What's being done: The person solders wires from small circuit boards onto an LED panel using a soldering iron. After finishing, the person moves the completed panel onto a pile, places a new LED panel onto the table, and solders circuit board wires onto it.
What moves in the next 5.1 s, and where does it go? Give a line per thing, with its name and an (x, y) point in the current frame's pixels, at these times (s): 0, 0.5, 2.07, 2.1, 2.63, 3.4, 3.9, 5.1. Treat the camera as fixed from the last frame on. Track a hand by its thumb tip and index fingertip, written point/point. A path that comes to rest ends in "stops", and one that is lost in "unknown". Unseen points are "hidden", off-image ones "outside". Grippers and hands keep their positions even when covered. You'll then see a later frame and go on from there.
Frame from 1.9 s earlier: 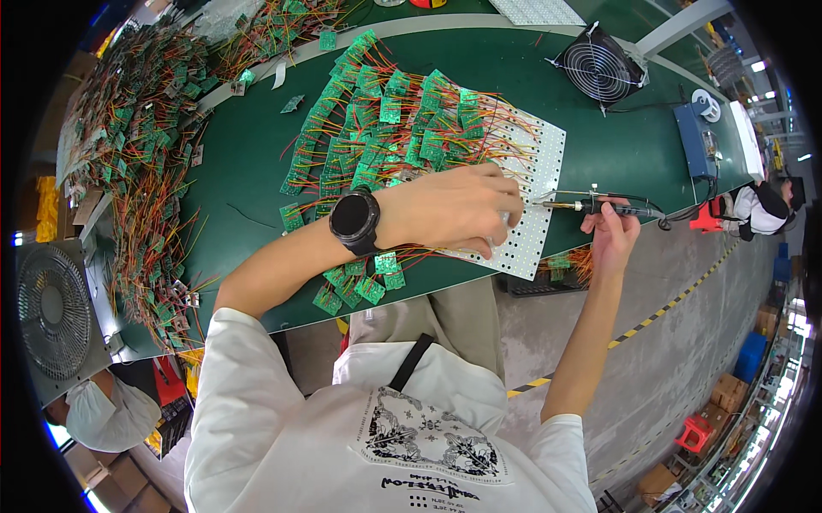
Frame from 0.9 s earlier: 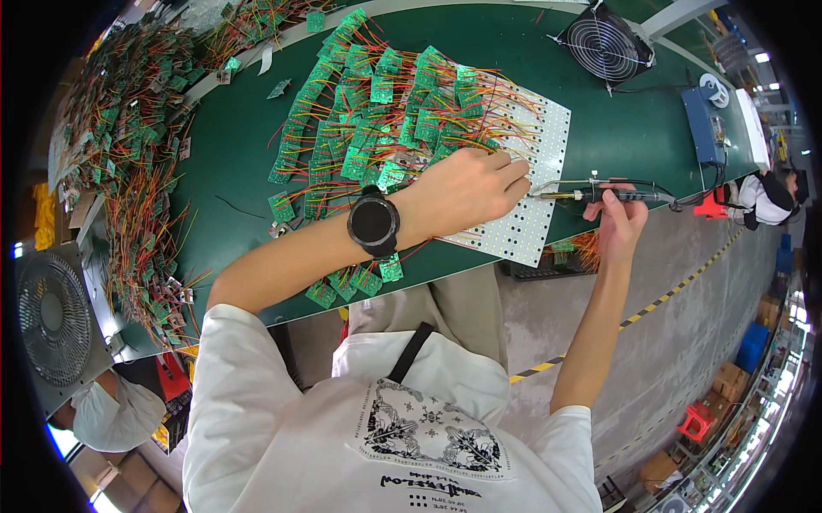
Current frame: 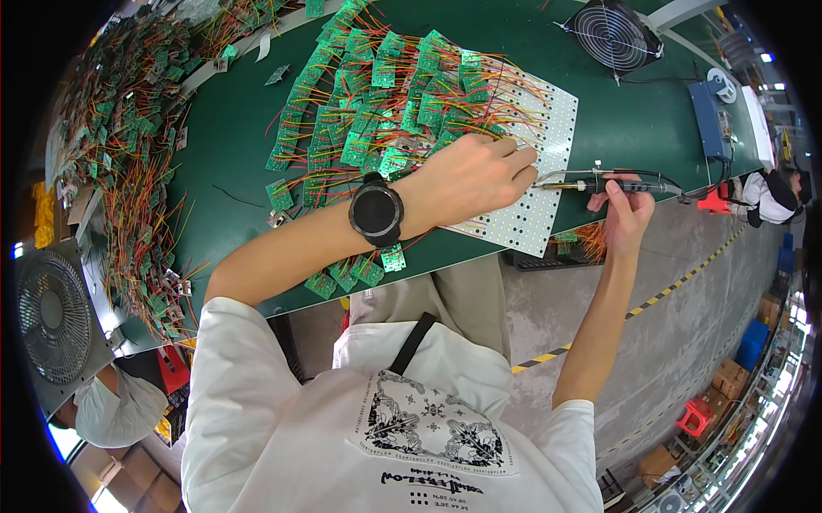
soldering iron: (606, 186) (610, 187) (612, 169) (612, 168) (610, 167) (608, 167) (605, 167) (613, 172)
small green circuit board with wires: hidden hidden (175, 296) (176, 297) (187, 300) (203, 285) (210, 304) (246, 296)
left hand: (506, 183)/(512, 172) (506, 183)/(512, 171) (174, 289)/(168, 289) (173, 295)/(167, 295) (197, 289)/(182, 290) (223, 277)/(207, 273) (193, 306)/(200, 284) (242, 281)/(244, 266)
right hand: (612, 182)/(608, 173) (618, 183)/(613, 171) (625, 167)/(616, 157) (625, 168)/(616, 157) (625, 167)/(616, 156) (621, 166)/(615, 151) (619, 167)/(613, 152) (625, 171)/(618, 159)

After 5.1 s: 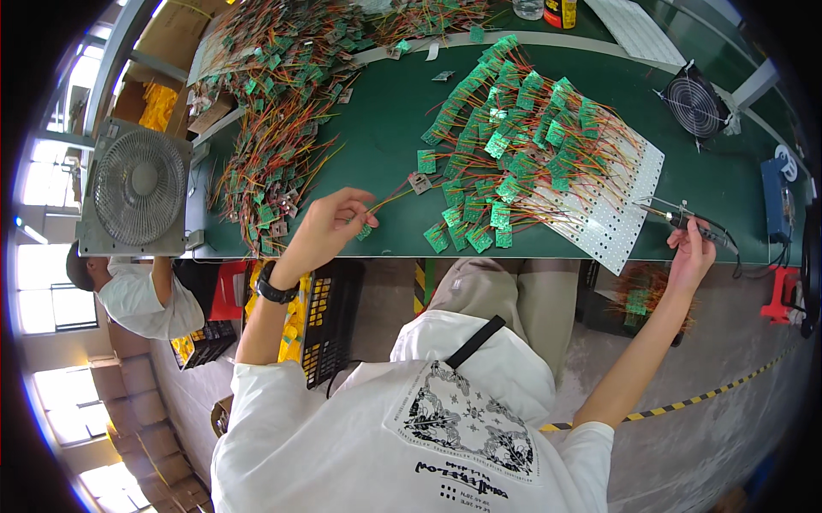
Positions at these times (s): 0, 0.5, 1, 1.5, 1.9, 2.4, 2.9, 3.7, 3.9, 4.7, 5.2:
soldering iron: (683, 222) (682, 222) (687, 223) (687, 223) (684, 233) (675, 239) stops
small green circuit board with wires: (362, 231) (476, 204) (573, 204) hidden hidden hidden hidden hidden hidden hidden hidden
left hand: (365, 217)/(371, 206) (486, 180)/(495, 175) (604, 185)/(602, 182) (601, 206)/(601, 204) (595, 212)/(598, 208) (591, 211)/(594, 208) (592, 211)/(594, 207) (592, 210)/(592, 208) (596, 210)/(596, 206) (599, 227)/(608, 219) (593, 217)/(598, 211)
right hand: (693, 221)/(689, 212) (691, 221)/(687, 213) (696, 224)/(693, 215) (694, 223)/(691, 215) (689, 232)/(689, 222) (681, 237)/(682, 227) (679, 238)/(680, 228) (683, 240)/(684, 228) (685, 239)/(686, 227) (689, 237)/(686, 226) (682, 242)/(683, 230)

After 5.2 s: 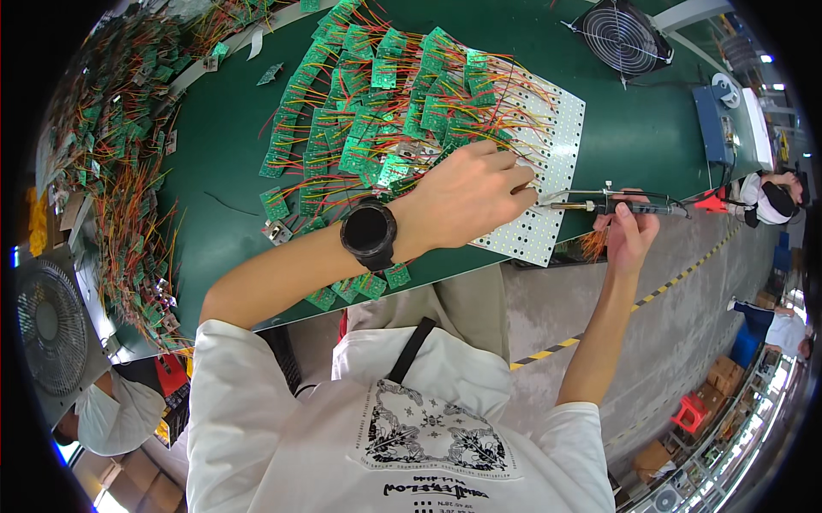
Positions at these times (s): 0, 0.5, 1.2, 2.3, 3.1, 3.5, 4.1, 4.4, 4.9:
soldering iron: (614, 205) (609, 207) (614, 207) (635, 136) (631, 118) (628, 114) (628, 117) stops
white LED panel: (541, 164) (541, 164) (541, 164) (529, 165) (524, 122) stops
small green circuit board with wires: hidden hidden hidden hidden hidden hidden (202, 288) (240, 274) (289, 262)
left hand: (507, 207)/(513, 197) (505, 208)/(513, 197) (507, 209)/(514, 198) (499, 309)/(516, 255) (370, 316)/(367, 306) (172, 298)/(161, 301) (184, 295)/(191, 277) (215, 274)/(220, 257) (269, 255)/(284, 236)
right hand: (621, 205)/(620, 190) (618, 204)/(616, 192) (621, 205)/(619, 191) (642, 136)/(634, 131) (638, 118)/(631, 115) (638, 120)/(630, 117) stops

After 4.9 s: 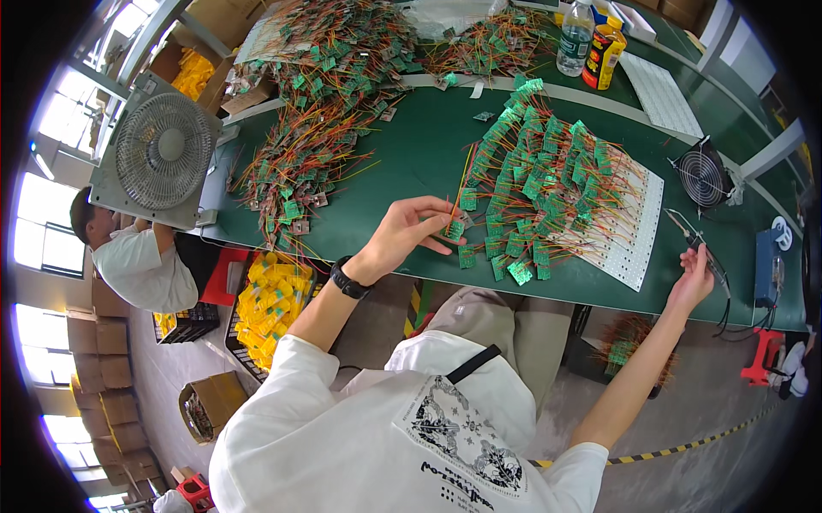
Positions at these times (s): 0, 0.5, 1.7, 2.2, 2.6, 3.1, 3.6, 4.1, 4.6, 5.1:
soldering iron: (696, 244) (697, 247) (698, 255) (686, 278) (680, 278) (679, 278) (682, 279) (686, 280) (685, 278) (684, 274)
small green circuit board with wires: (453, 230) (498, 246) hidden hidden hidden hidden hidden hidden hidden hidden
left hand: (447, 216)/(459, 213) (506, 222)/(503, 221) (604, 253)/(611, 246) (606, 251)/(609, 244) (607, 247)/(606, 242) (606, 248)/(606, 242) (605, 249)/(606, 244) (610, 270)/(611, 255) (602, 275)/(607, 265) (607, 253)/(619, 246)
right hand: (703, 247)/(699, 245) (702, 247)/(698, 245) (705, 256)/(701, 252) (690, 278)/(688, 271) (685, 278)/(683, 270) (685, 279)/(683, 271) (687, 278)/(685, 272) (691, 280)/(689, 273) (691, 278)/(688, 272) (690, 272)/(685, 268)

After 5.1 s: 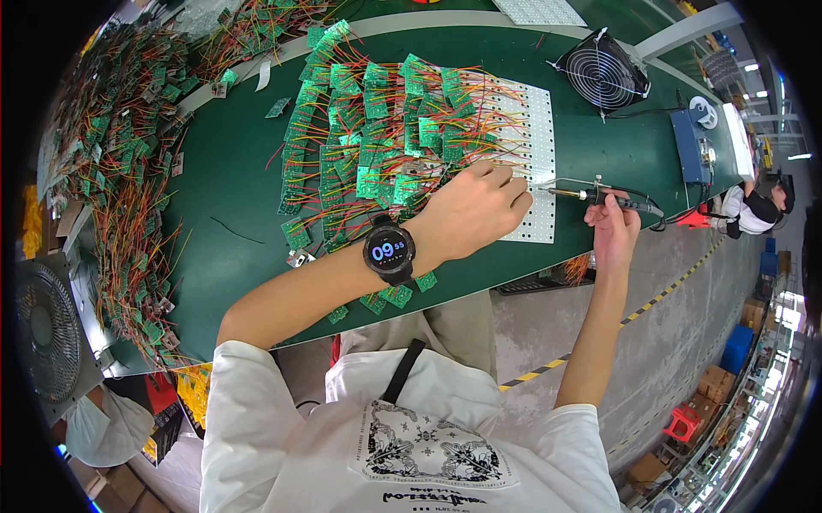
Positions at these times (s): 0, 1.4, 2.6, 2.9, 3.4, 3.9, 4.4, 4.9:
small green circuit board with wires: hidden hidden hidden (160, 307) (188, 309) (224, 294) (333, 250) (501, 195)
left hand: (499, 212)/(512, 199) (497, 210)/(510, 197) (185, 297)/(169, 304) (164, 304)/(151, 301) (184, 321)/(184, 303) (213, 304)/(217, 285) (280, 225)/(291, 216) (523, 163)/(519, 164)

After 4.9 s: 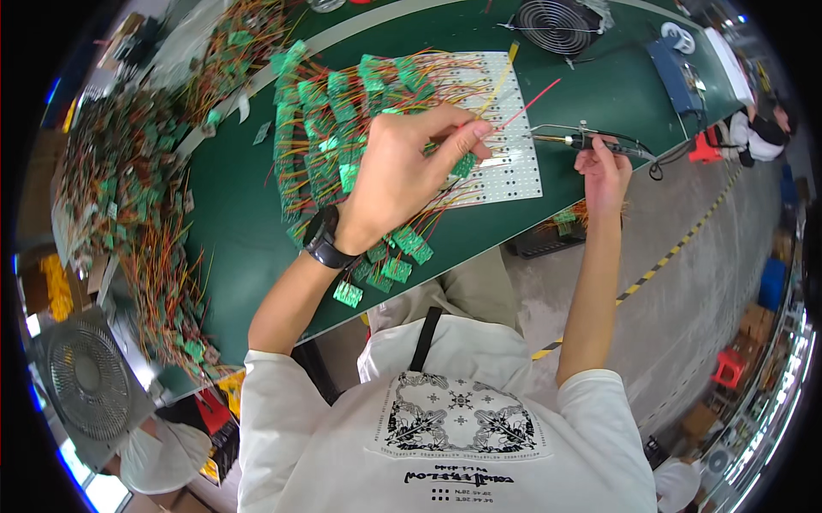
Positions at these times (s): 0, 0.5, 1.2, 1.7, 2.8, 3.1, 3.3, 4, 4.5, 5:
soldering iron: (591, 141) (595, 144) (596, 150) (587, 169) (583, 170) (589, 165) (590, 165) (588, 165) (588, 167) (584, 172)
left hand: (475, 130)/(475, 132) (480, 120)/(486, 118) (481, 192)/(491, 175) (479, 192)/(487, 172) (477, 193)/(484, 175) (478, 191)/(485, 173) (481, 190)/(488, 175) (495, 189)/(499, 177) (484, 190)/(492, 174) (480, 188)/(487, 171)
right hand: (598, 139)/(591, 135) (603, 141)/(595, 136) (604, 149)/(599, 141) (592, 167)/(589, 155) (589, 169)/(588, 155) (596, 164)/(592, 152) (597, 163)/(592, 152) (597, 163)/(592, 152) (594, 164)/(591, 153) (590, 169)/(587, 157)

